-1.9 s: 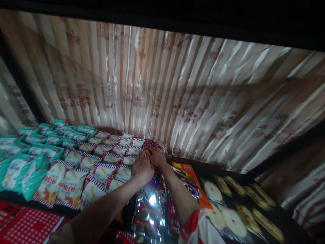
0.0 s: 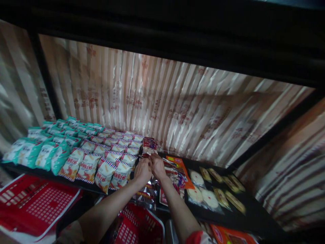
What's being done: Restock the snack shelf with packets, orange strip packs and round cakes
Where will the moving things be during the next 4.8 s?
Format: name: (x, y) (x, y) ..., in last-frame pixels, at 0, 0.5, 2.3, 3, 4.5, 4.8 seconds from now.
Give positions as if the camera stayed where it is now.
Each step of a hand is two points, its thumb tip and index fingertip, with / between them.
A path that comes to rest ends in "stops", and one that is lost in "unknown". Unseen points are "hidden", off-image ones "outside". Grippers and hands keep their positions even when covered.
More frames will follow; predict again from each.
red and purple foil snack packet: hidden hidden outside outside (144, 203) (150, 188)
left hand: (146, 167)/(150, 164) (136, 192)/(142, 190) outside (117, 238)/(118, 233) (142, 199)/(143, 199) (147, 186)/(148, 184)
right hand: (151, 158)/(148, 161) (142, 183)/(137, 180) outside/(124, 241) (132, 234)/(130, 242) unknown

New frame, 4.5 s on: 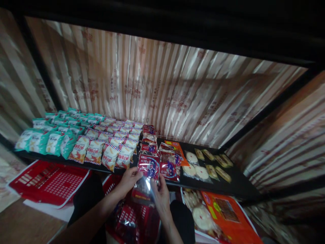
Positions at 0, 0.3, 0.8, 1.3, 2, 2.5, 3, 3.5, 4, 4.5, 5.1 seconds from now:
red and purple foil snack packet: (146, 176) (151, 167) (151, 153) (150, 141) (150, 140) stops
left hand: (145, 172)/(145, 173) (149, 163)/(149, 162) (149, 149)/(148, 143) (148, 145)/(148, 138) (146, 144)/(148, 142) (147, 144)/(149, 140) (146, 145)/(147, 140) (149, 151)/(147, 141) (151, 155)/(148, 142) (149, 153)/(147, 141) (150, 154)/(149, 143)

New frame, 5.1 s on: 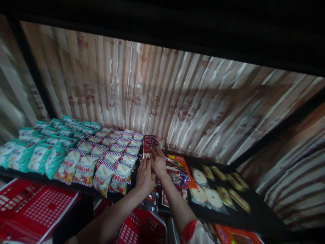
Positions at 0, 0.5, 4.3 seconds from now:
left hand: (150, 175)/(150, 160) (148, 201)/(151, 183) (116, 234)/(119, 237)
right hand: (152, 154)/(150, 150) (152, 183)/(149, 174) outside

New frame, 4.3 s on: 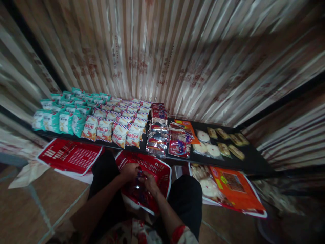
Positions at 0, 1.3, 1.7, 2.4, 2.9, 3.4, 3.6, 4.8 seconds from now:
red and purple foil snack packet: (140, 183) (149, 168) (156, 170) (161, 164) (160, 155) (164, 144) (163, 137) (160, 130)
left hand: (136, 170)/(139, 172) (149, 158)/(149, 155) (155, 165)/(156, 161) (160, 156)/(160, 157) (162, 147)/(161, 147) (161, 142)/(157, 135) (157, 138)/(153, 130) (156, 138)/(154, 131)
right hand: (138, 177)/(138, 176) (155, 169)/(153, 168) (162, 168)/(160, 164) (167, 164)/(166, 159) (168, 163)/(170, 157) (172, 149)/(176, 143) (171, 139)/(175, 133) (166, 133)/(165, 129)

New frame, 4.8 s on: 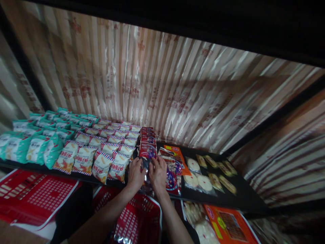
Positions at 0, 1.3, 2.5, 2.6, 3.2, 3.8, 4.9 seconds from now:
red and purple foil snack packet: (147, 159) (147, 152) (146, 153) stops
left hand: (142, 169)/(141, 160) (143, 171)/(141, 162) (142, 172)/(142, 162) (142, 173)/(142, 162) (145, 176)/(143, 163) stops
right hand: (153, 163)/(152, 158) (141, 154)/(145, 146) (141, 154)/(146, 146) (141, 154)/(146, 146) (141, 153)/(144, 145) stops

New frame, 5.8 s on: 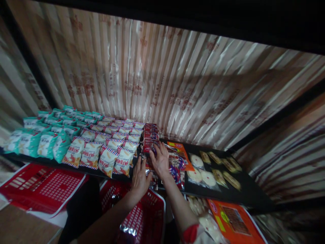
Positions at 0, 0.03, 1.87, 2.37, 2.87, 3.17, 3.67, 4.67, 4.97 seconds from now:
red and purple foil snack packet: hidden hidden (119, 219) (118, 224) (125, 228) (128, 224) (126, 232) (137, 217) (142, 218)
left hand: (148, 173)/(145, 160) (148, 173)/(145, 160) (116, 208)/(113, 213) unknown

